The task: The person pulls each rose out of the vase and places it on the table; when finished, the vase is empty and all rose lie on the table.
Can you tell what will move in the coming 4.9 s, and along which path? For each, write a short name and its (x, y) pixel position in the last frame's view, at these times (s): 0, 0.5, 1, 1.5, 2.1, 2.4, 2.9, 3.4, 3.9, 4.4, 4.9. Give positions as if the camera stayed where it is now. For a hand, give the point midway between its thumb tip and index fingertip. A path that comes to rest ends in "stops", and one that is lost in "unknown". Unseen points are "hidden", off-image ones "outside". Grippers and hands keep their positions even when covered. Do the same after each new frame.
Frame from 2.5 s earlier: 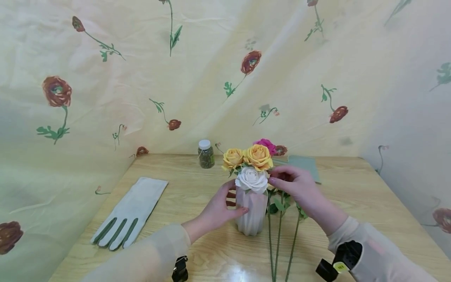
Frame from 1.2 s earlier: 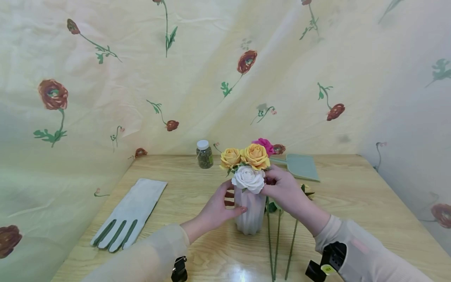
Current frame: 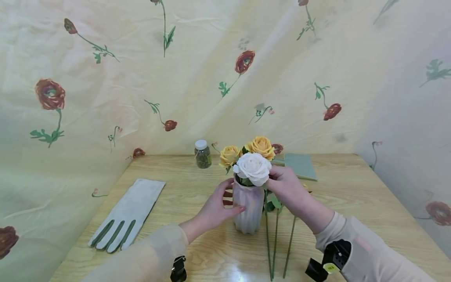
white rose: (252, 169) (259, 169) (281, 155) (308, 140) (346, 129) (358, 130) (369, 142) (386, 146) (355, 158) (337, 168) (326, 181)
right hand: (265, 178) (265, 175) (274, 162) (299, 149) (329, 141) (339, 139) (352, 148) (370, 152) (348, 167) (337, 179) (325, 192)

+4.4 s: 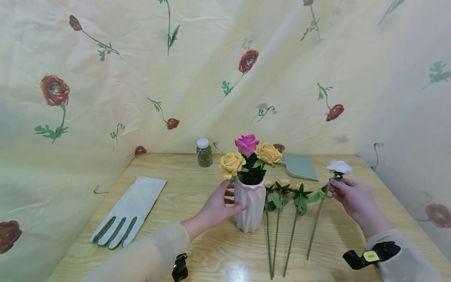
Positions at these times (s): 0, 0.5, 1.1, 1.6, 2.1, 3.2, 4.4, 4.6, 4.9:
white rose: (339, 169) (327, 182) (318, 186) (314, 186) (316, 189) hidden hidden hidden hidden
yellow rose: (268, 154) (268, 154) (268, 154) (268, 154) (268, 154) (268, 154) (270, 145) (273, 142) (277, 137)
right hand: (338, 180) (326, 192) (319, 199) (317, 198) (321, 200) (287, 171) (270, 156) (273, 155) (277, 151)

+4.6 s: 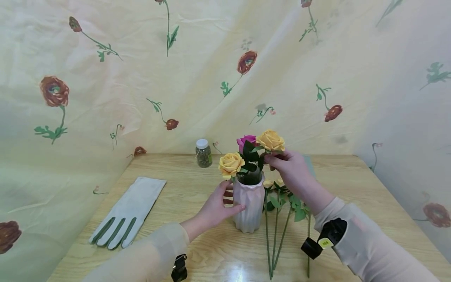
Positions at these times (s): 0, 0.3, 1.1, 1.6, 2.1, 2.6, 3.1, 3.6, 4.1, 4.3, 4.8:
yellow rose: (271, 142) (275, 137) (306, 121) (336, 118) (377, 125) (392, 136) (377, 151) (358, 166) (341, 182) (337, 184) (331, 189)
right hand: (272, 155) (276, 152) (299, 136) (326, 132) (362, 136) (377, 143) (365, 159) (352, 175) (342, 191) (338, 195) (332, 199)

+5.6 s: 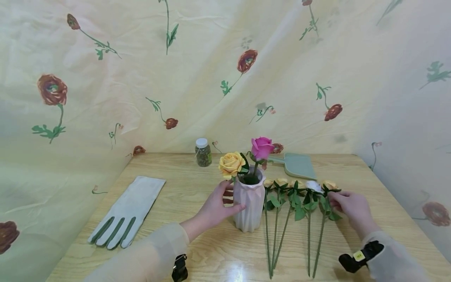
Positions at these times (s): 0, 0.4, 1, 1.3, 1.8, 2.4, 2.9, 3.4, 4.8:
pink rose: (262, 148) (262, 148) (262, 148) (262, 148) (262, 148) (250, 146) (248, 145) (261, 134) (314, 111)
right hand: (336, 195) (329, 185) (297, 172) (282, 170) (271, 167) (260, 165) (258, 166) (265, 154) (305, 132)

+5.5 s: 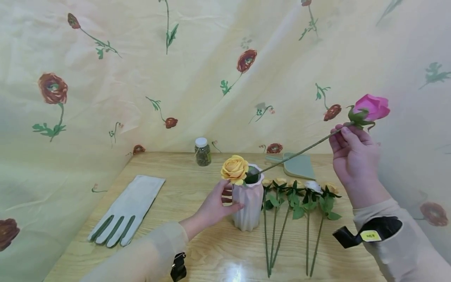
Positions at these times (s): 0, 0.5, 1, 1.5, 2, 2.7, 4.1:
pink rose: (369, 109) (388, 116) (379, 138) (376, 163) (359, 182) (346, 192) (352, 197)
right hand: (351, 126) (368, 133) (369, 153) (369, 176) (357, 193) (347, 202) (318, 171)

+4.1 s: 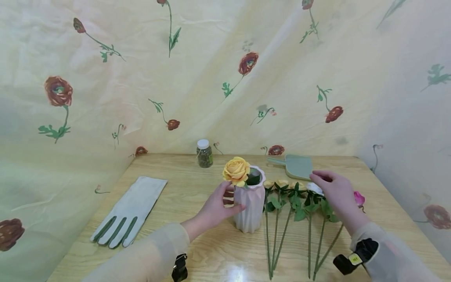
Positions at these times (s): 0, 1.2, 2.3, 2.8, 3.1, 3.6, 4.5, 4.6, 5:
yellow rose: (237, 171) (237, 171) (233, 170) (240, 160) (245, 153) (256, 142) (296, 123) (300, 121) (334, 118)
right hand: (319, 173) (266, 176) (251, 179) (256, 174) (260, 166) (262, 155) (293, 137) (296, 135) (325, 132)

